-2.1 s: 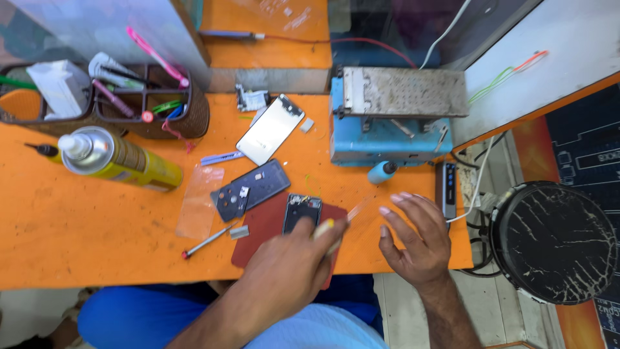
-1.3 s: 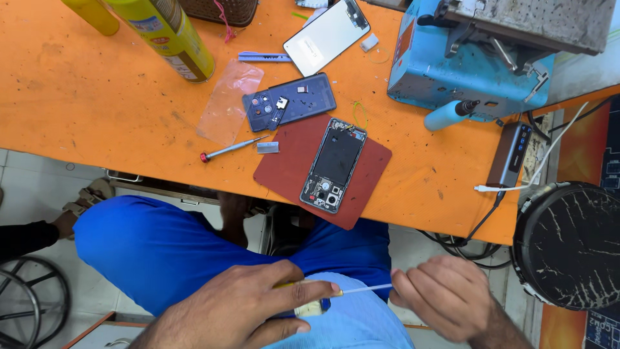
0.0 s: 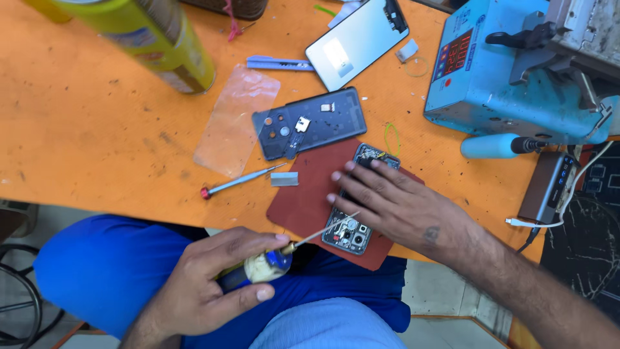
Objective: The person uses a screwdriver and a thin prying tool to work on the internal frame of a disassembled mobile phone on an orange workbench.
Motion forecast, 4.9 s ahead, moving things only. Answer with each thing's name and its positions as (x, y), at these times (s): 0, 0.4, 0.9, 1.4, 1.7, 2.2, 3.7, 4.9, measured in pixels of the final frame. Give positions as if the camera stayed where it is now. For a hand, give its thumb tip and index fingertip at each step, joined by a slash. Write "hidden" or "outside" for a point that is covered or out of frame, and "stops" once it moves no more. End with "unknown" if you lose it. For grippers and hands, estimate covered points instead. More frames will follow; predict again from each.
yellow and blue rotary tool with thin metal rod: (274, 263) (244, 259) (244, 252) (267, 240) (291, 246) (320, 275) stops
teal phone internal frame: (361, 200) (359, 206) (345, 224) (378, 188) (386, 185) (398, 178) stops
left hand: (268, 293)/(278, 241) (246, 290)/(248, 237) (246, 283)/(245, 230) (266, 267)/(269, 220) (280, 275)/(294, 228) (301, 299)/(320, 256) (298, 297)/(321, 255) (296, 299)/(319, 253)
right hand: (377, 220)/(333, 194) (368, 225)/(333, 207) (367, 235)/(342, 216) (387, 182)/(366, 171) (405, 189)/(379, 166) (390, 203)/(404, 154) stops

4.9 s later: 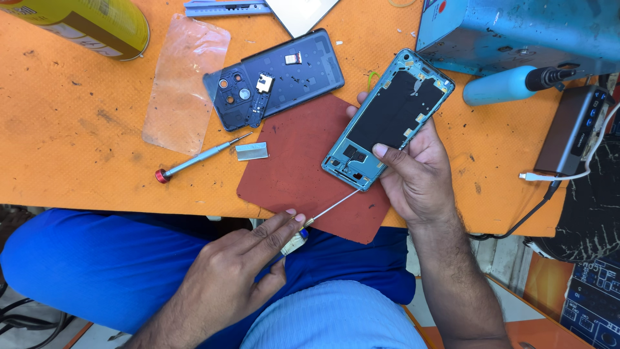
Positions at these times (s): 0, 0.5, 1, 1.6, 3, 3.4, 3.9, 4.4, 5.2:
yellow and blue rotary tool with thin metal rod: (298, 238) (302, 235) (303, 230) (305, 221) (303, 219) stops
teal phone internal frame: (387, 120) (388, 122) (387, 121) (386, 124) (379, 127) (378, 127) (375, 129) stops
left hand: (279, 267)/(298, 216) (281, 260)/(304, 214) (278, 256)/(307, 212) (275, 246)/(310, 203) (273, 244)/(307, 201) stops
right hand: (374, 148)/(392, 86) (376, 150)/(391, 86) (376, 148)/(388, 88) (413, 124)/(384, 90) (409, 115)/(376, 93) (407, 116)/(374, 95) (400, 118)/(369, 98) (399, 119)/(367, 102) (398, 119)/(364, 103)

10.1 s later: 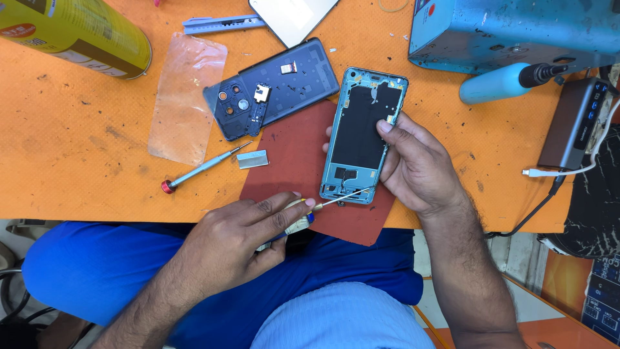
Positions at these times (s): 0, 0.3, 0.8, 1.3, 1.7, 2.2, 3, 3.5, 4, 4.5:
yellow and blue rotary tool with thin metal rod: (305, 221) (305, 221) (308, 223) (309, 224) (307, 224) (307, 224) (309, 224) (308, 226) (308, 227) (314, 231)
left hand: (278, 244)/(308, 204) (280, 245)/(309, 204) (283, 244)/(312, 206) (282, 246)/(312, 208) (280, 247)/(309, 209) (281, 247)/(311, 206) (284, 245)/(314, 207) (281, 248)/(312, 209) (281, 250)/(312, 211) (288, 257)/(314, 214)

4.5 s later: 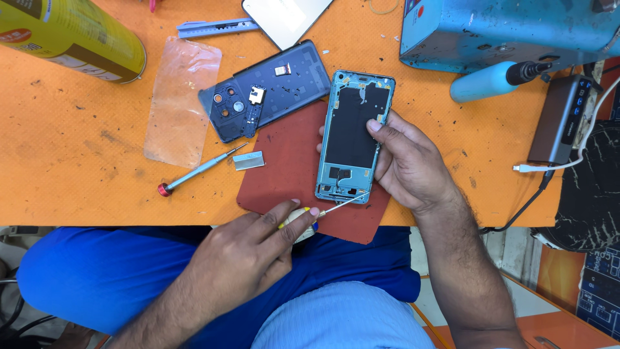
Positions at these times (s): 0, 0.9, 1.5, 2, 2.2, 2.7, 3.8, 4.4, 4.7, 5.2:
yellow and blue rotary tool with thin metal rod: (310, 229) (308, 243) (307, 243) (305, 244) (305, 245) (306, 242) (309, 241) stops
teal phone internal frame: (356, 137) (372, 129) (371, 128) (371, 126) (370, 126) (370, 129) (357, 139) (353, 148) stops
left hand: (285, 256)/(310, 212) (296, 266)/(302, 224) (298, 266)/(302, 225) (296, 266)/(299, 227) (295, 268)/(299, 228) (293, 266)/(299, 223) (294, 266)/(304, 223) (293, 260)/(304, 215) (293, 264)/(308, 223) (294, 262)/(307, 220)
right hand: (374, 123)/(345, 110) (397, 124)/(380, 103) (397, 125)/(381, 106) (399, 124)/(384, 106) (398, 125)/(384, 107) (396, 126)/(382, 108) (379, 128)/(360, 113) (373, 134)/(348, 122) stops

